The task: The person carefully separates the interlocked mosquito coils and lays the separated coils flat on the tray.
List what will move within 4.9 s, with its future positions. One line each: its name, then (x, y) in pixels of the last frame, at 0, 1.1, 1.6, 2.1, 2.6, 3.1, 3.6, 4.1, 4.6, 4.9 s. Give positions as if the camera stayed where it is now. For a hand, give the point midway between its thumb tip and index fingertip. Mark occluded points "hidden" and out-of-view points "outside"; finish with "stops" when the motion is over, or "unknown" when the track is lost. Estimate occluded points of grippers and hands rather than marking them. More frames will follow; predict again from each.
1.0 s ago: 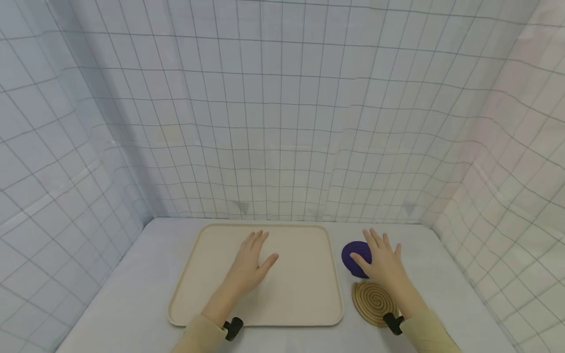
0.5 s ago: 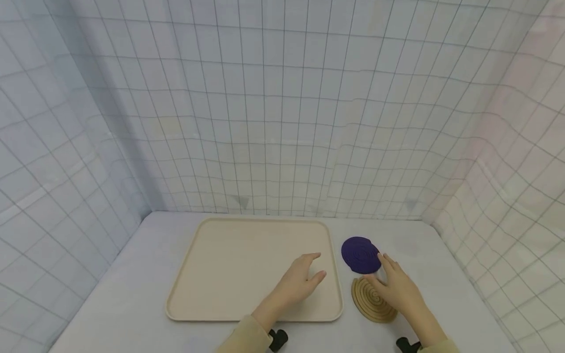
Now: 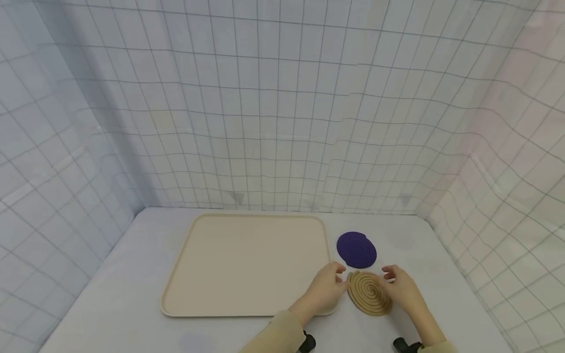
tan spiral mosquito coil: (369, 292) (366, 294) (336, 288) (303, 288) (294, 283) (293, 280) (295, 279) (295, 282) stops
tan spiral mosquito coil: (371, 293) (368, 296) (338, 289) (305, 289) (295, 284) (294, 281) (297, 280) (298, 282) (301, 286) (299, 287)
left hand: (337, 277) (339, 280) (314, 270) (283, 265) (273, 260) (272, 259) (271, 264) (275, 264) stops
right hand: (369, 273) (369, 290) (342, 287) (314, 290) (303, 275) (301, 275) (306, 277) (305, 277) (302, 279) (300, 280)

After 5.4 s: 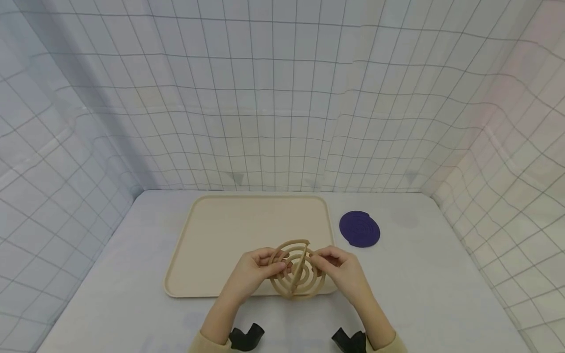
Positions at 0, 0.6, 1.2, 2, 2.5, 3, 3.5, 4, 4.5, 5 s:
tan spiral mosquito coil: (295, 269) (295, 271) (294, 270) (290, 263) (292, 261) (291, 259) (289, 259) (286, 255) (287, 255) (289, 259)
tan spiral mosquito coil: (300, 270) (299, 272) (297, 271) (294, 265) (296, 262) (295, 260) (292, 260) (291, 256) (291, 256) (293, 260)
left hand: (279, 261) (275, 261) (272, 261) (269, 254) (272, 259) (274, 261) (272, 261) (269, 257) stops
right hand: (304, 257) (296, 264) (298, 265) (296, 263) (298, 261) (298, 258) (299, 258) (297, 252) stops

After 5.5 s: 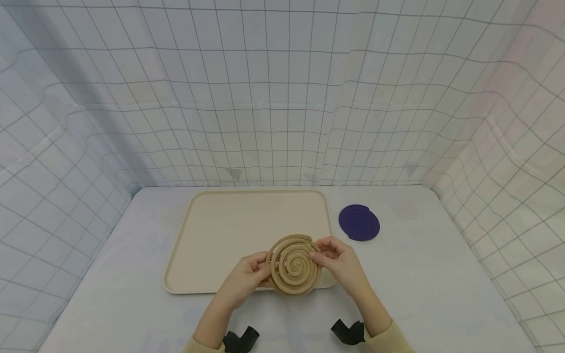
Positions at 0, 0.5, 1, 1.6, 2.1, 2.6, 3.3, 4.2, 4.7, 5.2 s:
tan spiral mosquito coil: (294, 265) (294, 265) (291, 265) (288, 262) (289, 264) (288, 263) (287, 255) (291, 258) (279, 251) (269, 254)
tan spiral mosquito coil: (298, 265) (297, 265) (294, 266) (292, 270) (292, 271) (292, 268) (291, 269) (293, 266) (304, 256) (311, 252)
left hand: (273, 262) (272, 261) (271, 259) (270, 263) (269, 262) (268, 260) (266, 256) (269, 258) (260, 253) (244, 251)
right hand: (302, 251) (302, 252) (300, 253) (298, 260) (299, 265) (296, 262) (296, 264) (296, 260) (308, 257) (315, 250)

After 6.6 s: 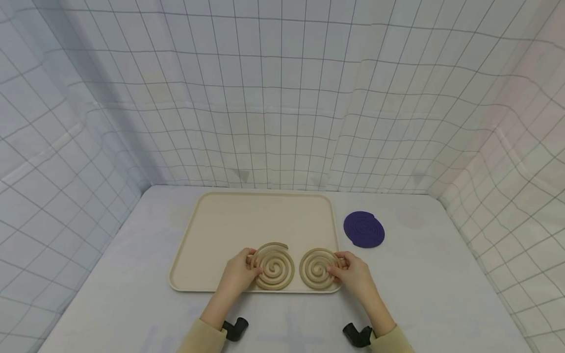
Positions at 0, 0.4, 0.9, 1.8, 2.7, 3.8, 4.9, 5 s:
purple interlocked mosquito coil pair: (364, 229) (364, 229) (364, 229) (364, 229) (364, 230) (362, 239) stops
left hand: (249, 260) (246, 261) (244, 260) (298, 237) (342, 225) (337, 232) (335, 238) (336, 238)
right hand: (322, 262) (323, 260) (324, 261) (346, 240) (372, 229) (368, 238) stops

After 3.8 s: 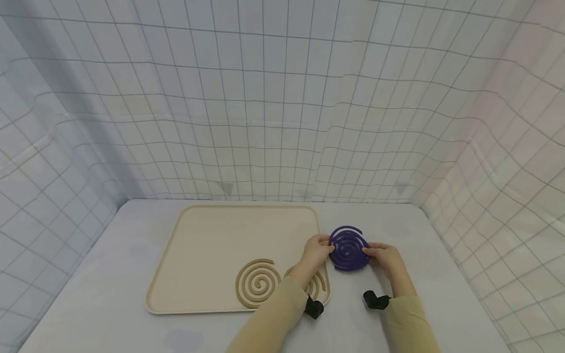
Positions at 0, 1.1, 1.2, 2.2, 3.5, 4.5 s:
purple interlocked mosquito coil pair: (349, 249) (350, 253) (350, 252) (311, 265) (282, 284) (281, 296)
left hand: (323, 243) (322, 249) (323, 249) (285, 257) (260, 267) (256, 279)
right hand: (354, 248) (353, 249) (352, 248) (320, 264) (295, 279) (294, 287)

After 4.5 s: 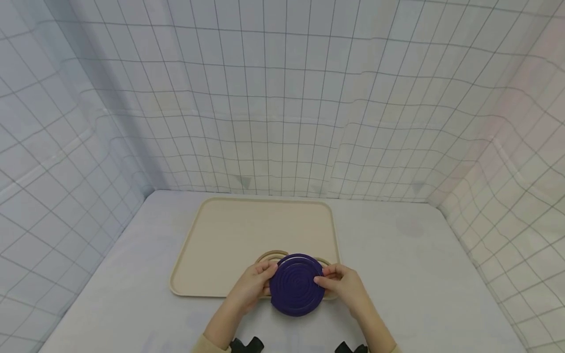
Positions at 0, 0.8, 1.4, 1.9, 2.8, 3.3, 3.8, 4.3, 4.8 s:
right hand: (309, 278) (309, 275) (307, 276) (304, 273) (303, 275) (302, 276) (301, 277) (297, 285) (299, 280)

